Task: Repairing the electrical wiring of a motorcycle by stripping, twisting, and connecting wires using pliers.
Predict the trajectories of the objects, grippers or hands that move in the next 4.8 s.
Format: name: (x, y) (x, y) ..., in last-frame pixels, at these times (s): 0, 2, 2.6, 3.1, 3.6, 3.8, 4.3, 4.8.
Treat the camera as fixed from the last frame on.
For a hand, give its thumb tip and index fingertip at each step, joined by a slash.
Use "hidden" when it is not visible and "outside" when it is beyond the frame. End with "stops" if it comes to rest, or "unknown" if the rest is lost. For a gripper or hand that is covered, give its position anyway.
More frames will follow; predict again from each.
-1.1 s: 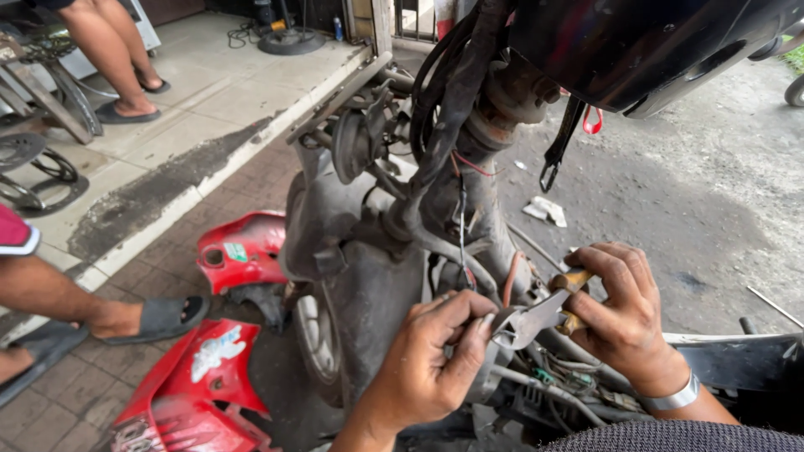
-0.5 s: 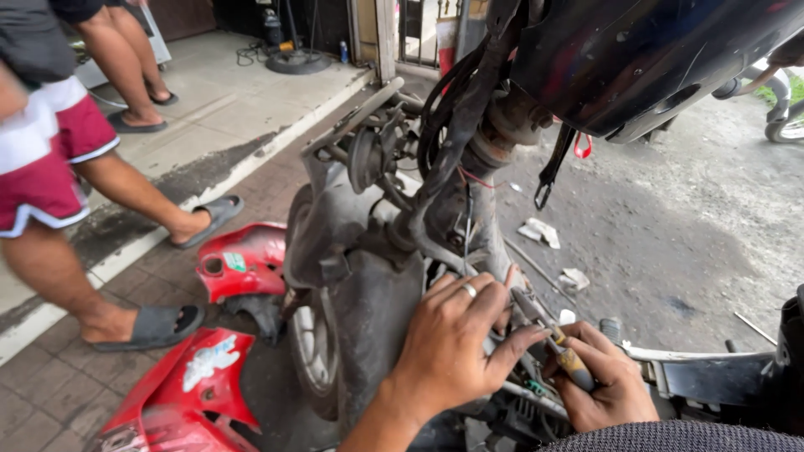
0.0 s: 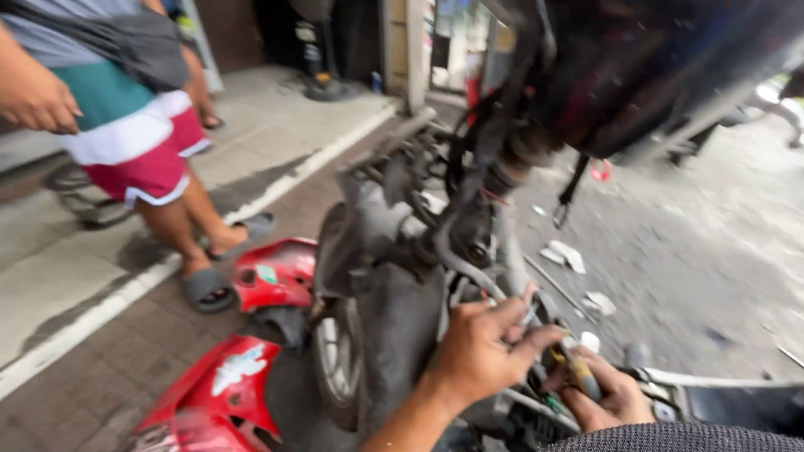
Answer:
thin electrical wire: (548, 321) (542, 323) (530, 342) stops
left hand: (558, 333)/(539, 292) (528, 349)/(549, 320) (523, 351)/(531, 339) stops

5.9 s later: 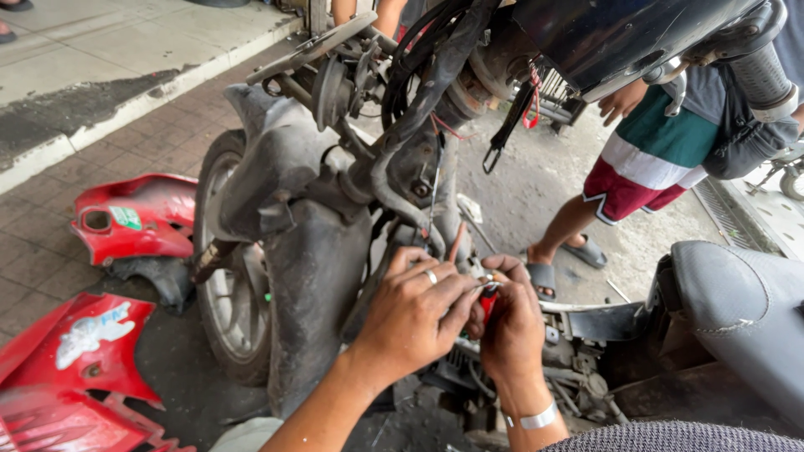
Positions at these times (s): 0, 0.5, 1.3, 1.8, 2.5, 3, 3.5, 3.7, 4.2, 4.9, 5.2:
red lighter: (487, 303) (568, 307) (571, 266) (547, 364) (732, 361) outside stops
thin electrical wire: (484, 280) (481, 281) (456, 271) (473, 274) (469, 260) (464, 173) (463, 153) (453, 144) (449, 143) (455, 137) (455, 139)
left hand: (476, 290)/(472, 293) (475, 291)/(471, 291) (452, 280)/(457, 281) (469, 287)/(475, 281) (474, 269)/(468, 254) (462, 183)/(454, 183) (459, 161)/(452, 162) (445, 151)/(439, 153) (435, 148)/(430, 153) (438, 145)/(437, 131) (438, 143)/(440, 131)
right hand: (496, 286)/(485, 268) (520, 291)/(526, 289) (555, 266)/(557, 266) (503, 360)/(531, 373) unknown

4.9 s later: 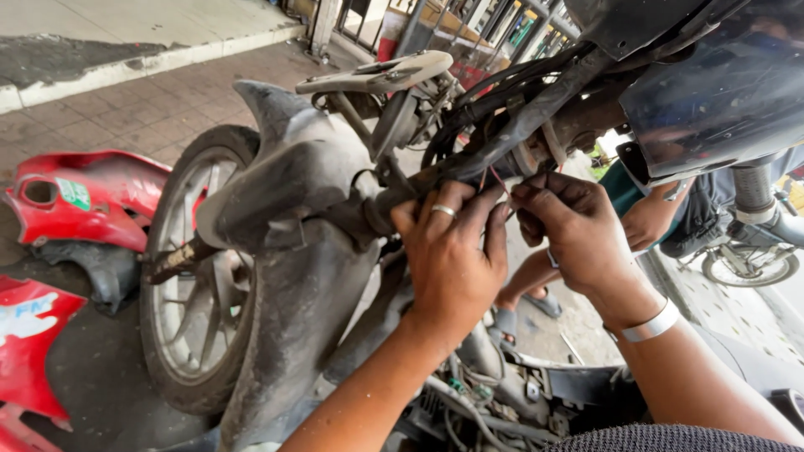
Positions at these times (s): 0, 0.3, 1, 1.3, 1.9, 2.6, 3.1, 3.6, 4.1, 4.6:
thin electrical wire: (509, 196) (508, 198) (510, 199) (512, 197) (511, 199) (515, 204) (511, 199) (511, 202) (539, 198) (532, 196)
left hand: (502, 204)/(503, 190) (502, 202)/(508, 192) (504, 198)/(508, 194) (505, 200)/(509, 195) (506, 198)/(508, 197) (505, 203)/(511, 198) (505, 201)/(510, 196) (502, 203)/(512, 199) (522, 204)/(528, 198) (523, 201)/(529, 192)
right hand: (522, 191)/(518, 203) (523, 198)/(516, 210) (516, 212)/(523, 196) (521, 204)/(525, 204) (522, 221)/(534, 197) (531, 209)/(526, 205) (522, 216)/(524, 203) (526, 215)/(534, 196) (562, 219)/(556, 209) (550, 209)/(549, 195)

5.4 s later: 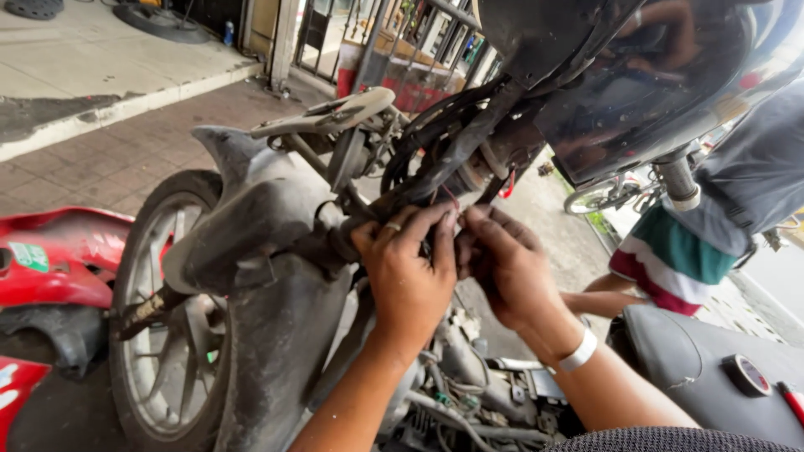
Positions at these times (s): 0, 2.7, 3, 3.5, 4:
yellow-handled cutting pliers: hidden (486, 442) (553, 289) (510, 227) (509, 231)
right hand: (471, 215)/(463, 223) outside/(484, 417) (546, 310)/(562, 314) (514, 241)/(530, 232) (512, 242)/(533, 251)

